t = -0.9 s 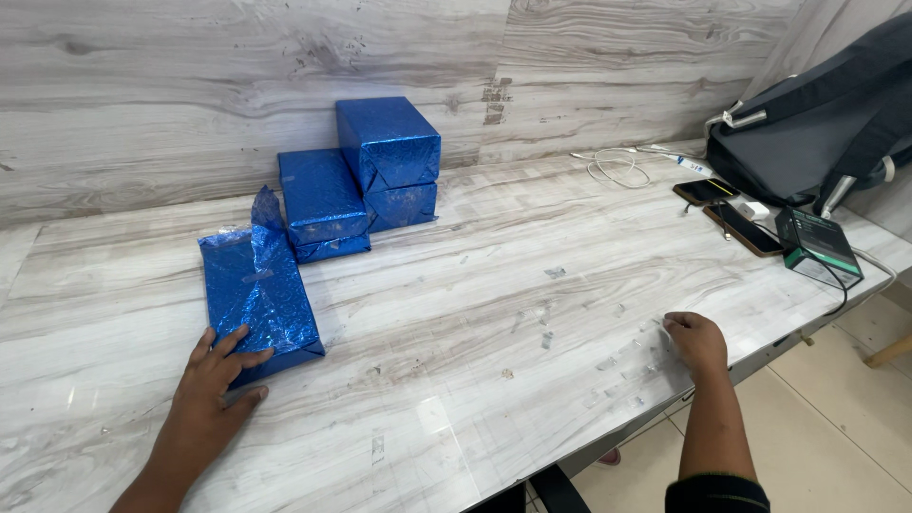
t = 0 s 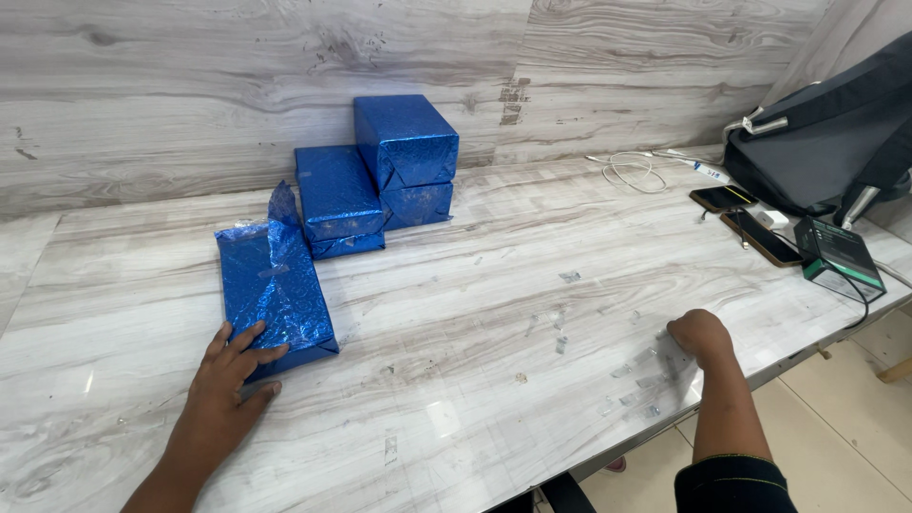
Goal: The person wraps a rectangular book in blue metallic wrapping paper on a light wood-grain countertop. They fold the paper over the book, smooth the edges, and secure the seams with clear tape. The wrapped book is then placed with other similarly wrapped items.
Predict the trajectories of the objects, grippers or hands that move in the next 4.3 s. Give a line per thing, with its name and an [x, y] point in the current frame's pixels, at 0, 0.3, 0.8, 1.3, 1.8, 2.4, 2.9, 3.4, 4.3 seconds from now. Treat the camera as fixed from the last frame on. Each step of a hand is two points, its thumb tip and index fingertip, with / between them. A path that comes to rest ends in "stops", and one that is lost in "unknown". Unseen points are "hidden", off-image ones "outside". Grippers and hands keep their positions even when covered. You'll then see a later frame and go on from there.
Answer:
book wrapped in blue metallic paper: [276, 296] [276, 296] [276, 296] [276, 296] [276, 296] [276, 296] [276, 296] [241, 273] [261, 269]
small piece of clear tape: [667, 332] [665, 331] [620, 320] [274, 352] [261, 326] [275, 321] [276, 328] hidden hidden
left hand: [283, 386]/[285, 347] [281, 387]/[286, 346] [272, 386]/[280, 342] [265, 388]/[272, 351] [267, 390]/[275, 351] [276, 376]/[289, 351] [276, 379]/[283, 342] [271, 374]/[222, 308] [252, 354]/[203, 307]
right hand: [674, 326]/[682, 336] [667, 327]/[680, 328] [628, 319]/[630, 317] [303, 368]/[291, 355] [292, 341]/[280, 322] [283, 321]/[309, 273] [313, 296]/[325, 288] [231, 380]/[258, 294] [297, 341]/[304, 293]

